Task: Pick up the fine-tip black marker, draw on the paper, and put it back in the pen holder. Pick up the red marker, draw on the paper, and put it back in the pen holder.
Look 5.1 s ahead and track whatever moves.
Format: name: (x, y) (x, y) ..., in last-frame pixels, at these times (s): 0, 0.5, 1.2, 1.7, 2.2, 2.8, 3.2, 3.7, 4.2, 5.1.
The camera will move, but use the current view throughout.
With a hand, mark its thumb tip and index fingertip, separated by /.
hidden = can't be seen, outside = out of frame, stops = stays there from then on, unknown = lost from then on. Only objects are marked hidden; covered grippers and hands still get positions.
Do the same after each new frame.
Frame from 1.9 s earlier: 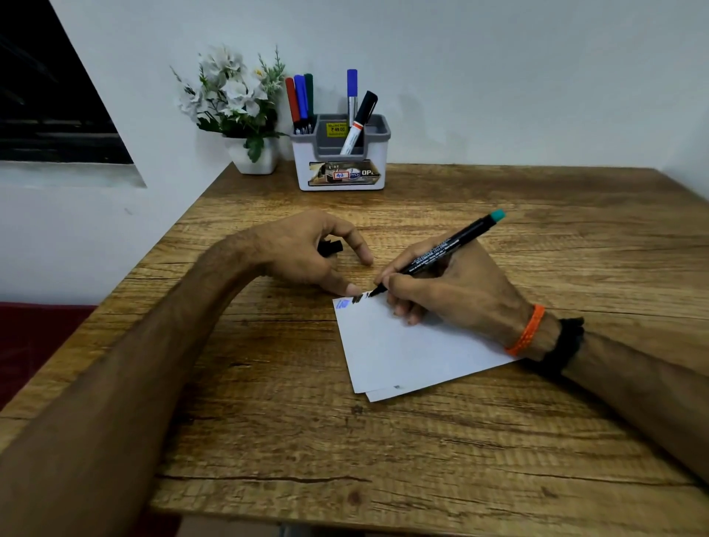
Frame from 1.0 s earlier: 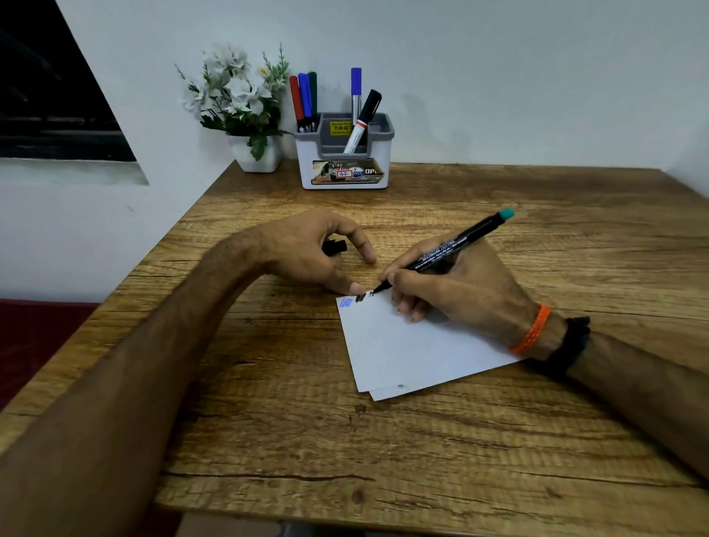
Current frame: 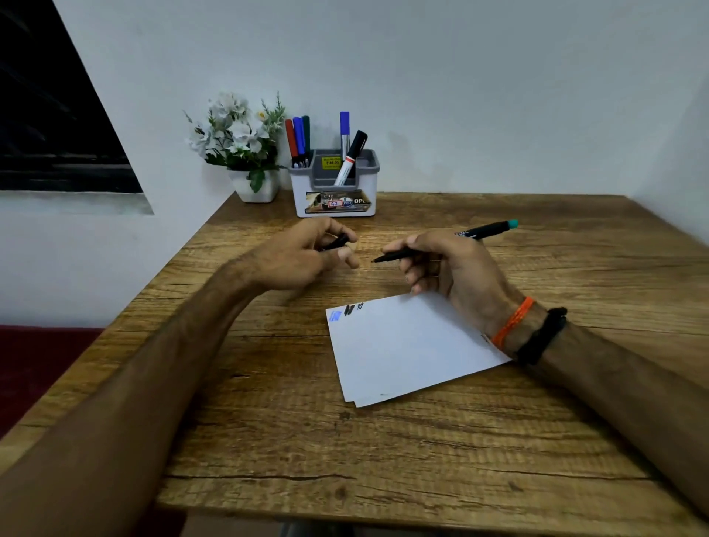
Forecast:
black fine-tip marker: (445, 241) (446, 233) (400, 241) (393, 238) (394, 229) (368, 222) (379, 165) (375, 98) (359, 145) (359, 145)
black marker cap: (336, 242) (350, 242) (343, 238) (341, 228) (342, 221) hidden hidden hidden hidden hidden
left hand: (348, 252)/(359, 241) (354, 246)/(364, 239) (357, 238)/(370, 235) (353, 222)/(361, 232) (358, 220)/(367, 220) (367, 191)/(330, 154) (347, 238)/(324, 221) (345, 245)/(327, 231) (345, 245)/(326, 232) (344, 246)/(322, 235)
right hand: (408, 238)/(385, 249) (407, 225)/(409, 232) (409, 227)/(397, 232) (403, 237)/(399, 241) (407, 229)/(401, 230) (362, 238)/(351, 134) (371, 174)/(382, 86) (368, 111)/(389, 32) (363, 149)/(367, 111) (280, 151)/(287, 118)

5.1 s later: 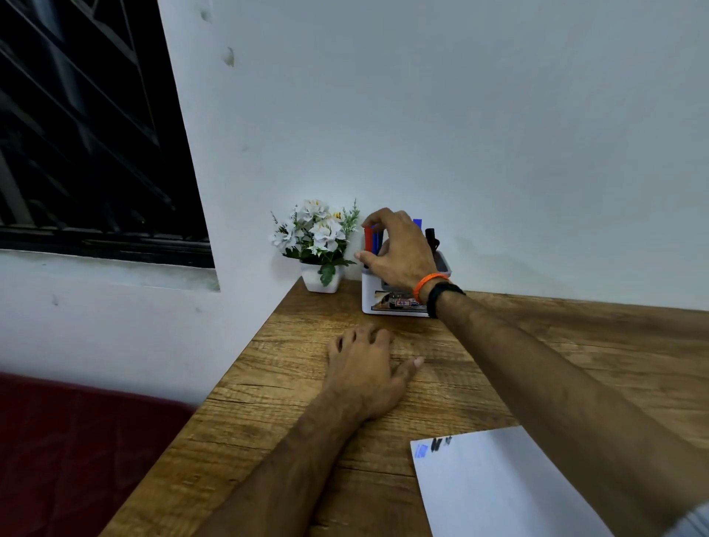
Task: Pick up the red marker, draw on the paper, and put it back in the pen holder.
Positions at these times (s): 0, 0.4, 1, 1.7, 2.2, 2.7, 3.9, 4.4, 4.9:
red marker: (369, 246) (371, 242) (458, 339) (479, 351) (499, 358) (508, 354) (534, 401) (535, 407) (530, 413)
red marker cap: hidden hidden hidden hidden hidden (438, 373) (409, 391) stops
white paper sheets: (498, 494) (498, 494) (498, 494) (498, 494) (498, 494) (498, 494) (498, 494) (502, 506) (512, 518)
left hand: (419, 356)/(390, 336) (419, 354)/(390, 335) (434, 353)/(415, 312) (436, 360)/(438, 352) (471, 366)/(470, 383) (493, 367)/(485, 371) (444, 443)/(450, 389) (438, 448)/(457, 414) (438, 448)/(455, 413)
right hand: (358, 253)/(367, 224) (365, 244)/(373, 231) (431, 321)/(433, 304) (488, 355)/(481, 348) (463, 346)/(477, 370) (473, 341)/(491, 365) (471, 409)/(463, 411) (471, 422)/(466, 423) (467, 429)/(464, 432)

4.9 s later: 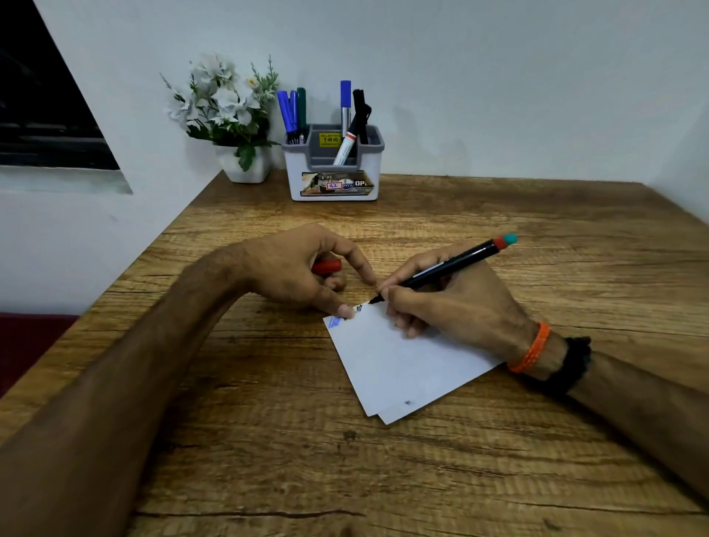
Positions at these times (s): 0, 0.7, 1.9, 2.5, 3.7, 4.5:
red marker: (444, 269) (443, 270) (440, 270) (446, 269) (471, 242) (466, 227)
red marker cap: (327, 267) (327, 267) (328, 268) (328, 268) (326, 253) (367, 230)
left hand: (356, 312)/(376, 281) (357, 313)/(377, 280) (356, 313)/(381, 264) (355, 311)/(380, 264) (355, 273)/(370, 256) (364, 237)/(374, 229)
right hand: (384, 291)/(381, 295) (384, 294)/(383, 297) (384, 293)/(382, 295) (389, 292)/(386, 296) (417, 238)/(399, 251) (440, 213)/(429, 221)

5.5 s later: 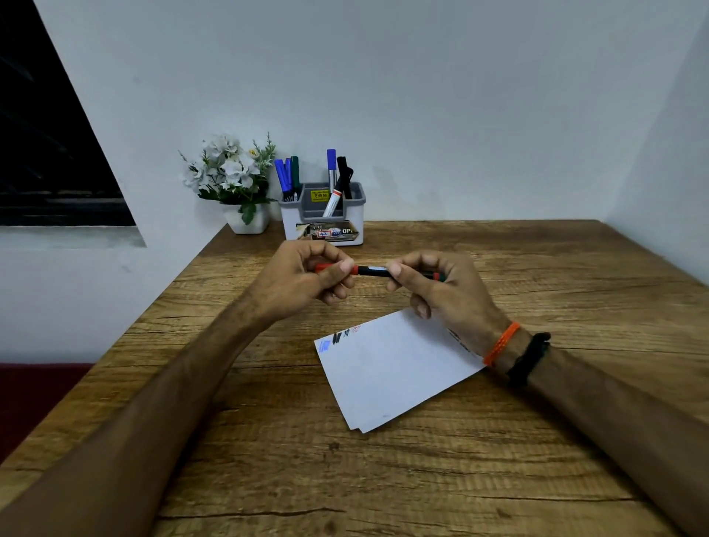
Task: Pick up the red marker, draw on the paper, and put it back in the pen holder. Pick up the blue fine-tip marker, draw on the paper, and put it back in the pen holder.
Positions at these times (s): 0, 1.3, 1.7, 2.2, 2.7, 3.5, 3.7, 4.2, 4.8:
red marker: (382, 271) (371, 256) (368, 203) (357, 144) (352, 177) stops
blue fine-tip marker: (284, 180) (284, 180) (284, 180) (284, 180) (284, 180) (284, 180) (284, 177) (289, 156) (369, 256)
left hand: (349, 266)/(353, 269) (371, 233)/(335, 200) (337, 266)/(316, 251) (334, 268)/(317, 256) (335, 268)/(317, 256) (333, 268)/(316, 258) (334, 267)/(315, 258) (335, 268)/(316, 257) (335, 258)/(323, 251)
right hand: (392, 267)/(387, 273) (364, 274)/(362, 174) (359, 219)/(371, 130) (346, 159)/(365, 85) (353, 184)/(349, 153) (283, 188)/(276, 155) (279, 187)/(281, 157) (274, 143)/(294, 139) (344, 219)/(344, 218)

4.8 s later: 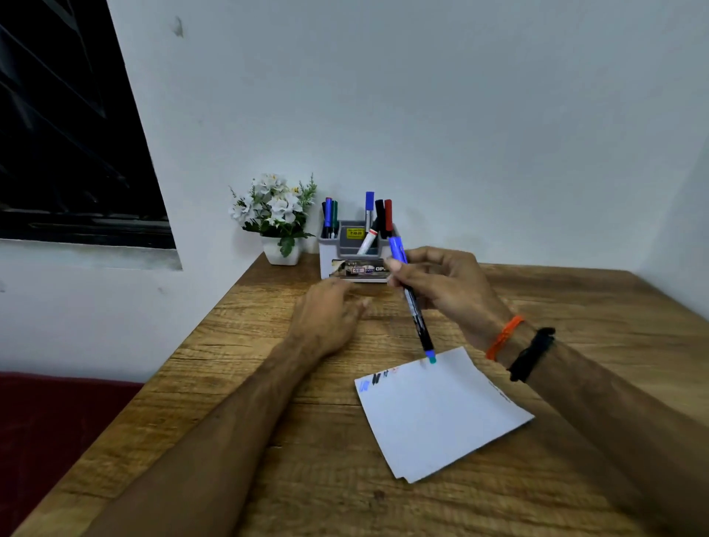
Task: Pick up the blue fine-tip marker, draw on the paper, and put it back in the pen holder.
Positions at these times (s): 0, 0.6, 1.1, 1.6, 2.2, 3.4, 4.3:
blue fine-tip marker: (412, 299) (407, 312) (423, 303) (431, 310) (441, 302) (463, 344) (462, 348)
blue marker cap: hidden hidden hidden (387, 330) (385, 323) (362, 338) (362, 340)
left hand: (372, 296)/(359, 288) (368, 273)/(371, 279) (413, 314)/(413, 329) (420, 319)/(423, 334) (436, 315)/(432, 314) (396, 377)/(399, 349) (395, 377)/(400, 350)
right hand: (391, 263)/(389, 261) (411, 332)/(417, 319) (417, 300)/(413, 307) (410, 301)/(424, 322) (415, 294)/(426, 312) (417, 358)/(413, 361) (415, 362)/(412, 367)

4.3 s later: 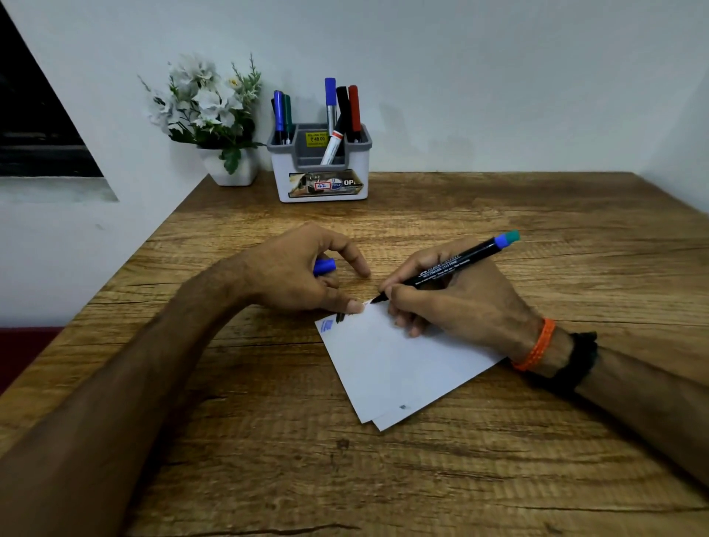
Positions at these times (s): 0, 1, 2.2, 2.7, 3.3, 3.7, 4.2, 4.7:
blue fine-tip marker: (445, 268) (448, 265) (465, 250) (478, 230) (467, 227) (433, 234) (418, 233) (404, 226)
blue marker cap: (325, 267) (324, 266) (325, 267) (334, 239) (342, 237) (352, 243) (349, 236) (346, 220)
left hand: (366, 307)/(372, 275) (364, 305)/(362, 291) (362, 304)/(363, 291) (350, 249)/(371, 237) (362, 252)/(359, 234) (377, 257)/(371, 240) (379, 247)/(375, 231) (360, 206)/(367, 229)
right hand: (388, 288)/(385, 294) (391, 287)/(390, 292) (404, 265)/(400, 274) (431, 225)/(402, 234) (421, 223)/(418, 230) (426, 221)/(397, 228) (426, 217)/(406, 224) (425, 221)/(413, 227)

